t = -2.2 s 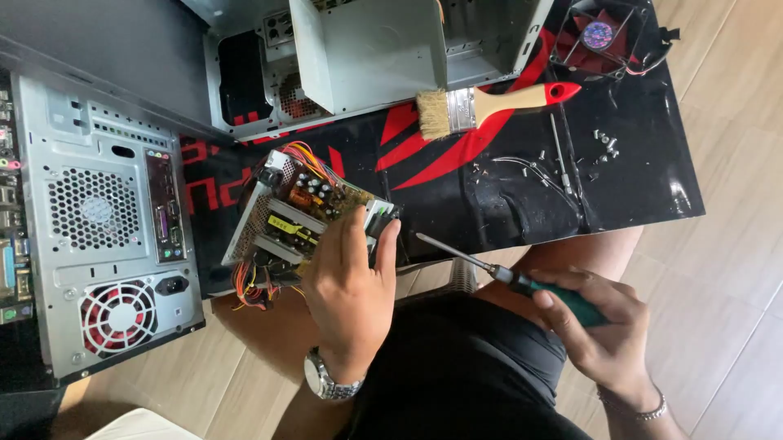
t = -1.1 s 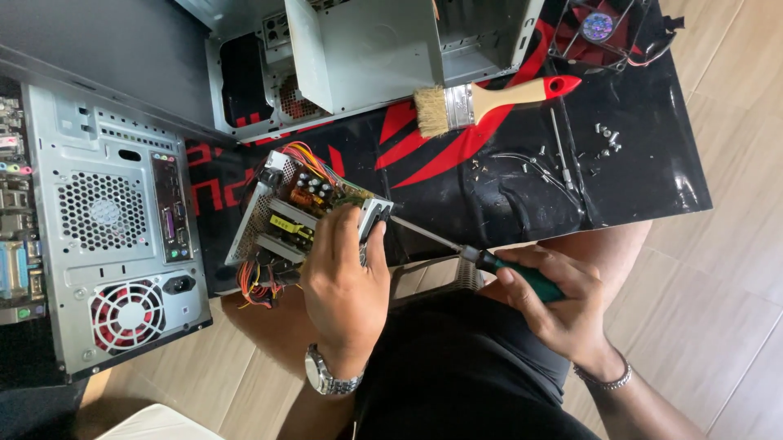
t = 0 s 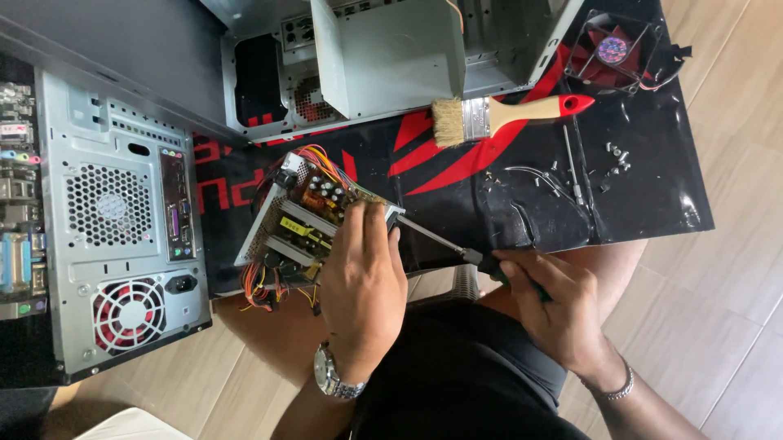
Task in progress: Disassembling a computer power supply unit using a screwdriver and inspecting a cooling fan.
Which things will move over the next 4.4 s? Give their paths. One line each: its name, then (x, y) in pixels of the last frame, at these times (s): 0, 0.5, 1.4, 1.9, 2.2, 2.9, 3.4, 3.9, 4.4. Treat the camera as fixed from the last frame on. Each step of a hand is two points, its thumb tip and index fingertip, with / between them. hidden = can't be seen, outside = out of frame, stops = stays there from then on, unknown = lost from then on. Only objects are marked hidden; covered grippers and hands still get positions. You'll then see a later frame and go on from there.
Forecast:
green-handled screwdriver: (480, 260) (481, 259) (479, 256) (479, 254) (481, 249) (483, 249) (480, 254) (486, 246) (485, 244)
right hand: (508, 267)/(497, 253) (489, 282)/(503, 256) (481, 289)/(493, 251) (491, 269)/(490, 239) (492, 270)/(504, 245) (499, 265)/(503, 243) (485, 283)/(498, 249) (496, 259)/(497, 237) (484, 266)/(499, 234)

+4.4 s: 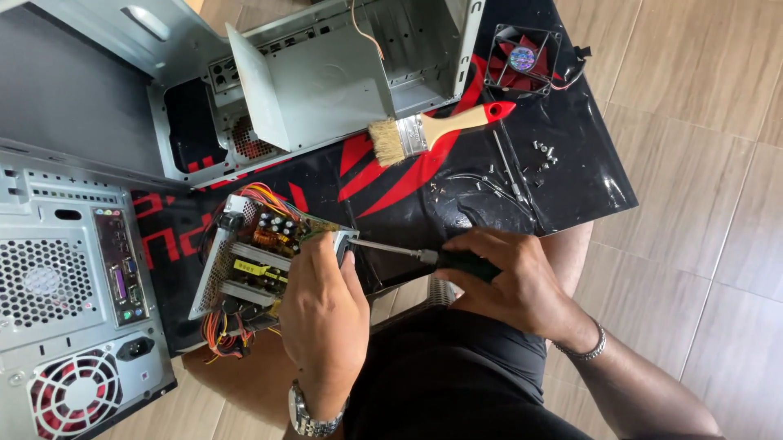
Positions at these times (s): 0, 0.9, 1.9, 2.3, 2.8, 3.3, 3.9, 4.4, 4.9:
green-handled screwdriver: (433, 258) (432, 256) (432, 258) (428, 265) (441, 268) (611, 243) (600, 253) (530, 287) (514, 299)
left hand: (345, 253)/(332, 235) (341, 253)/(332, 238) (342, 255)/(333, 240) (340, 253)/(332, 239) (343, 255)/(332, 238) (356, 259)/(317, 232) (447, 317)/(445, 295) (442, 296)/(458, 273) (418, 272)/(434, 264)
right hand: (436, 279)/(444, 245) (441, 280)/(446, 250) (445, 270)/(438, 241) (443, 274)/(431, 264) (449, 283)/(444, 266) (609, 260)/(628, 244) (603, 273)/(618, 256) (536, 306)/(541, 285) (520, 320)/(522, 292)

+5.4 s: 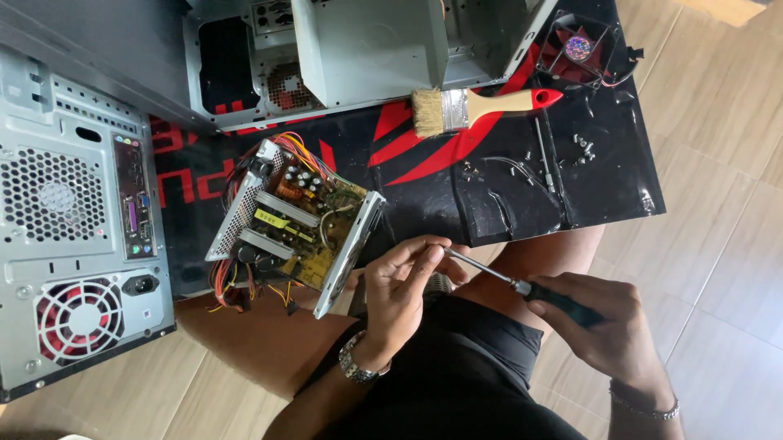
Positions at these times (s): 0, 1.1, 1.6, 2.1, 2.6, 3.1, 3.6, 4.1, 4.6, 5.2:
open power supply unit: (295, 226) (297, 225) (293, 222) (291, 223) (288, 225) (291, 230) (274, 228) (221, 264) (219, 263) (226, 265)
green-handled screwdriver: (524, 288) (450, 275) (446, 269) (448, 264) (449, 262) (452, 272) (443, 277) (321, 312) (343, 284) (345, 278)
left hand: (437, 250)/(449, 246) (366, 242)/(348, 230) (361, 238)/(355, 229) (361, 239)/(353, 240) (358, 240)/(352, 234) (361, 251)/(355, 244) (336, 251)/(333, 245) (231, 266)/(274, 282) (260, 245)/(244, 282) (277, 249)/(255, 286)
right hand: (531, 308)/(533, 280) (463, 294)/(461, 271) (449, 296)/(460, 264) (460, 286)/(467, 263) (454, 294)/(467, 261) (460, 288)/(470, 302) (462, 313)/(473, 271) outside/(362, 339) (384, 315)/(358, 265) (365, 279)/(398, 269)

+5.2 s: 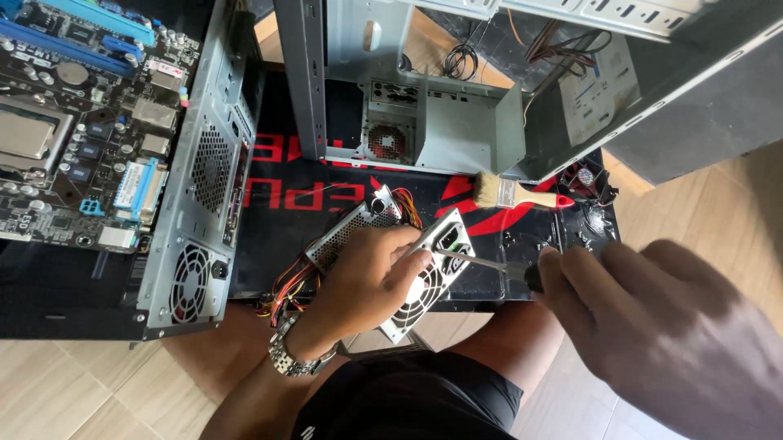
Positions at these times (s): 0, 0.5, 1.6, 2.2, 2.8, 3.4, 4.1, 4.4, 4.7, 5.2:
open power supply unit: (382, 257) (387, 254) (392, 257) (374, 266) (355, 266) (349, 263) (354, 263) (357, 264) (374, 263) (374, 260)
green-handled screwdriver: (520, 273) (524, 280) (531, 289) (512, 309) (517, 307) (525, 315) (615, 308) (616, 309) (617, 314) (583, 313)
left hand: (429, 252)/(399, 279) (431, 250)/(394, 273) (447, 262)/(409, 283) (440, 285)/(437, 288) (430, 293)/(415, 274) (428, 288)/(415, 272) (430, 293)/(423, 279) (434, 293)/(427, 278) (452, 285)/(445, 261) (538, 297)/(539, 277)
right hand: (547, 272)/(569, 269) (594, 288)/(558, 286) (554, 317)/(589, 327) (520, 327)/(521, 317) (525, 322)/(519, 311) (536, 328)/(527, 334) (614, 321)/(616, 313) (615, 323)/(618, 315) (617, 330)/(621, 319) (588, 331)/(586, 315)

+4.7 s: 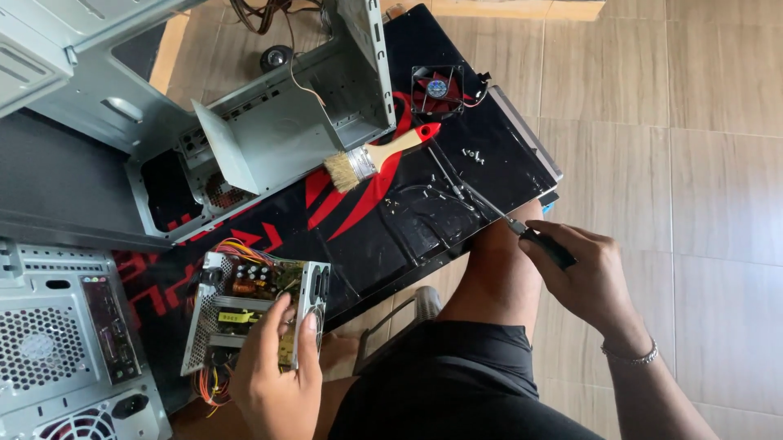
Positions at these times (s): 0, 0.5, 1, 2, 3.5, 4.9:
green-handled screwdriver: (519, 229) (490, 244) (481, 244) (454, 280) (456, 292) (397, 305)
left hand: (306, 317)/(286, 298) (406, 272)/(396, 253) (419, 213)/(412, 211) (370, 255)/(386, 252) (369, 321)/(359, 301) (292, 306)/(263, 310)
right hand: (524, 247)/(527, 230) (500, 261)/(496, 242) (491, 258)/(485, 241) (464, 293)/(455, 272) (472, 300)/(459, 286) (416, 323)/(407, 293)

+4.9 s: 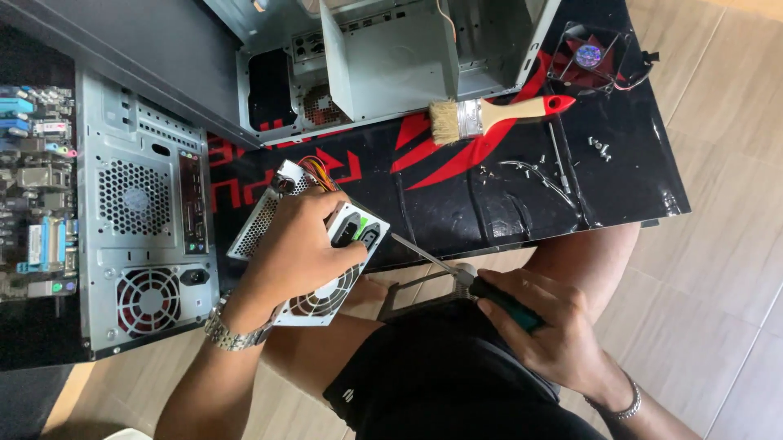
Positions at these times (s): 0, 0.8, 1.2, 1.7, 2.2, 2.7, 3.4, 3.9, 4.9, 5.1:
green-handled screwdriver: (469, 280) (465, 283) (465, 290) (464, 288) (469, 286) (473, 307) (470, 301) (465, 279) (464, 272) (465, 268)
left hand: (361, 243)/(334, 238) (371, 252)/(354, 247) (384, 259)/(381, 248) (392, 254)/(389, 237) (389, 254)/(391, 239) (387, 249)/(390, 234) (384, 241)/(390, 228) (384, 239)/(387, 226) (392, 247)/(391, 231) (388, 249)/(389, 234)
right hand: (483, 306)/(483, 271) (472, 313)/(478, 272) (480, 304)/(473, 291) (475, 299)/(471, 287) (478, 300)/(480, 300) (475, 328)/(486, 318) (476, 312)/(488, 334) (468, 305)/(478, 264) (469, 298)/(483, 270) (489, 275)/(481, 270)

